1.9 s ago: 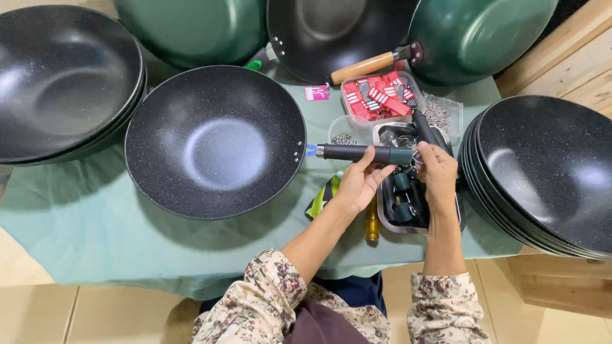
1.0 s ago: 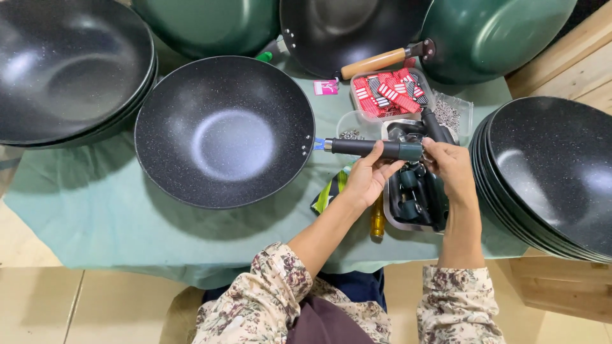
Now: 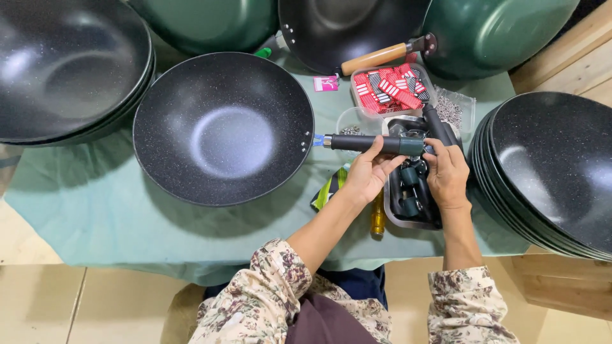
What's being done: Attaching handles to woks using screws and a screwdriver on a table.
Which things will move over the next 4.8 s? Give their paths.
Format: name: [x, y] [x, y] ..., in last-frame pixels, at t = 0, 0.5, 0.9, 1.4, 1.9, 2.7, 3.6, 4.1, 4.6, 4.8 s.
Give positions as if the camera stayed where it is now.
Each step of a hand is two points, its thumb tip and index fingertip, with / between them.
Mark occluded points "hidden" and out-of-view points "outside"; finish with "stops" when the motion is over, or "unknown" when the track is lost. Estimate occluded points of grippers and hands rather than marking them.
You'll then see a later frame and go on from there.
right hand: [424, 154]/[427, 138] [427, 137]/[428, 151] [421, 134]/[427, 155] [431, 134]/[429, 139] [429, 145]/[423, 147] [422, 155]/[426, 138] [422, 137]/[429, 158] [422, 154]/[421, 138] [425, 142]/[424, 155] [421, 138]/[428, 160]

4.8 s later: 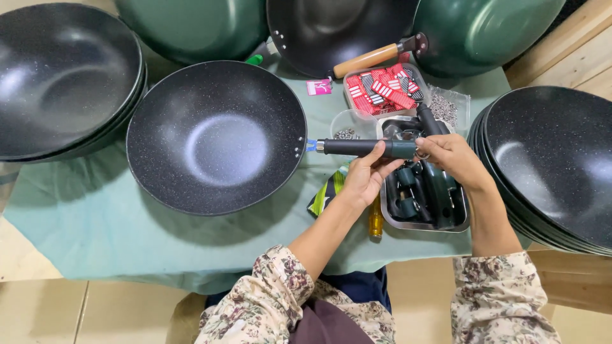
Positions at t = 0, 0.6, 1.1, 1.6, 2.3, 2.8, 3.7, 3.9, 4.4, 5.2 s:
left hand: [384, 141]/[387, 143] [383, 140]/[387, 141] [382, 140]/[385, 144] [383, 140]/[385, 143] [381, 139]/[385, 141] [381, 138]/[386, 139] [381, 139]/[385, 141] [382, 138]/[387, 138] [334, 133]/[350, 136] [327, 133]/[345, 137]
right hand: [415, 139]/[423, 160] [419, 153]/[419, 137] [417, 150]/[415, 151] [415, 139]/[414, 158] [418, 142]/[416, 152] [417, 140]/[413, 135] [417, 133]/[414, 148] [415, 149]/[417, 137] [416, 149]/[414, 137] [417, 136]/[417, 155]

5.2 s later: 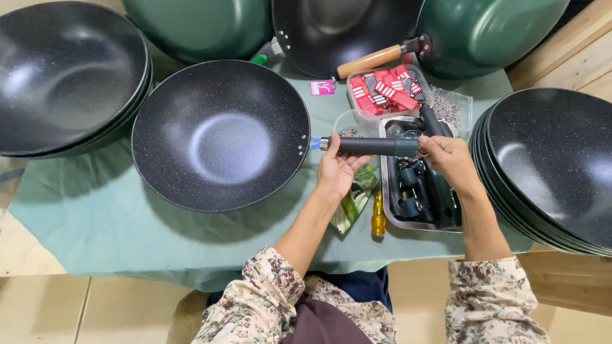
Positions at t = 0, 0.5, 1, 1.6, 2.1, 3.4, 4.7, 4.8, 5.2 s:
red striped tag with white back: hidden hidden hidden hidden [417, 90] [412, 87] [348, 212] [346, 214] [340, 211]
small silver ball chain: hidden hidden hidden hidden hidden [462, 90] [368, 204] [366, 204] [349, 203]
left hand: [331, 133]/[349, 136] [332, 132]/[350, 136] [388, 137]/[399, 132] [393, 95]/[403, 87] [405, 93]/[409, 89] [413, 89]/[407, 85] [348, 209]/[352, 206] [348, 212]/[352, 208] [341, 212]/[343, 202]
right hand: [421, 136]/[421, 156] [421, 136]/[424, 157] [423, 107]/[426, 109] [412, 98]/[421, 102] [446, 89]/[443, 94] [468, 85]/[471, 87] [386, 207]/[383, 196] [378, 208]/[379, 196] [358, 209]/[354, 201]

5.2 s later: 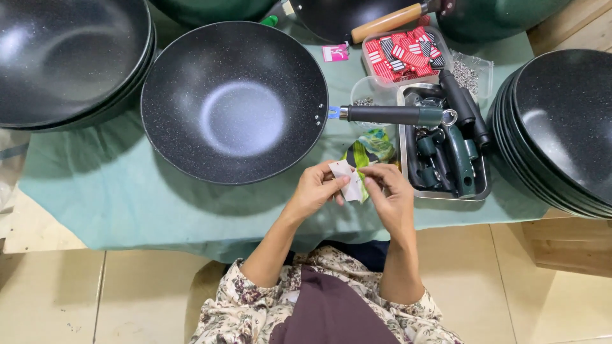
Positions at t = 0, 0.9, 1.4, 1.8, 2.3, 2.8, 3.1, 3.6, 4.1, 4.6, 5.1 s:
red striped tag with white back: [347, 181] [348, 181] [351, 180] [355, 182] [357, 181] [356, 177] [366, 172] [393, 155] [422, 138] stops
small silver ball chain: [359, 171] [362, 175] [357, 173] [359, 172] [359, 179] [356, 179] [366, 175] [414, 142] [434, 135] [429, 129] [427, 132]
left hand: [348, 181]/[351, 171] [349, 181]/[351, 168] [355, 187]/[362, 168] [348, 181]/[361, 167] [355, 182]/[357, 177] [352, 178]/[351, 177] [362, 174]/[359, 174] [403, 135]/[399, 135] [415, 139]/[410, 139] stops
right hand: [367, 177]/[363, 169] [366, 175]/[367, 171] [358, 175]/[361, 172] [360, 176]/[364, 172] [359, 180]/[363, 175] [356, 180]/[357, 172] [371, 171]/[371, 167] [424, 151]/[424, 147] [449, 134]/[449, 131] [444, 121]/[454, 107] [444, 127]/[459, 103]

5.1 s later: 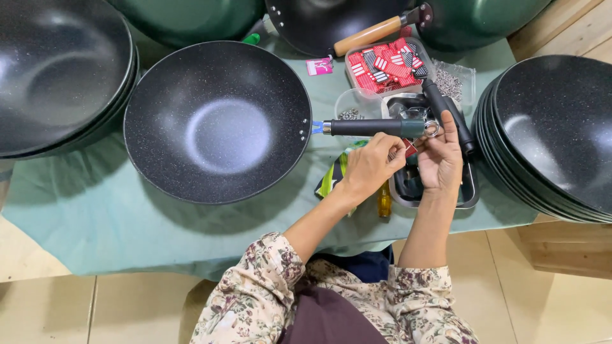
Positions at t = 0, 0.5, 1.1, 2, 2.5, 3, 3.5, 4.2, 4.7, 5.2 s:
small silver ball chain: [414, 143] [415, 141] [418, 139] [405, 153] [416, 154] [418, 152] [426, 143] [424, 141] [423, 141] [429, 140]
left hand: [403, 151]/[399, 151] [404, 151]/[399, 150] [404, 150]/[399, 149] [403, 147]/[400, 145] [416, 158]/[414, 151] [418, 155]/[419, 148] [419, 153]/[419, 149] [420, 151]/[419, 147] stops
right hand: [430, 138]/[444, 114] [430, 130]/[444, 114] [428, 132]/[439, 120] [403, 158]/[407, 157] [415, 152]/[406, 158] [413, 154]/[410, 152] [432, 136]/[435, 132] [427, 144]/[442, 114] [425, 143]/[442, 119] [437, 141]/[442, 133]

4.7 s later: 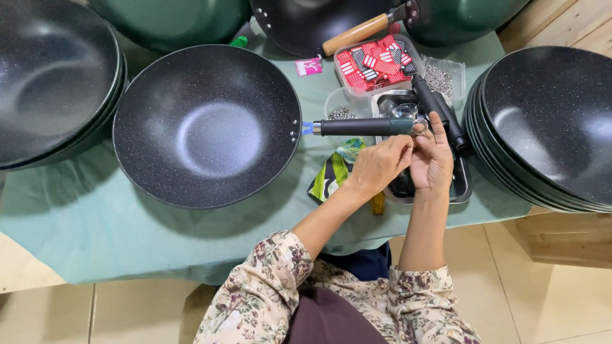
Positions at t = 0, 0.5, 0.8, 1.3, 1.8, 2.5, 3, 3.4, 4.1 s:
small silver ball chain: [415, 138] [420, 136] [420, 135] [423, 132] [422, 128] [415, 128] [417, 127] [423, 128] [418, 128]
left hand: [411, 148]/[409, 144] [415, 146]/[413, 144] [417, 139]/[418, 137] [421, 138]/[420, 134] [416, 135]/[424, 129] [410, 133]/[413, 120] [415, 133]/[418, 121] [416, 133]/[423, 120] [409, 135]/[418, 121]
right hand: [418, 139]/[433, 115] [428, 137]/[433, 129] [420, 142]/[422, 131] [419, 138]/[422, 129] [424, 130]/[424, 123] [419, 134]/[421, 131] [420, 134]/[421, 130] [421, 134]/[430, 124] [425, 131]/[424, 128]

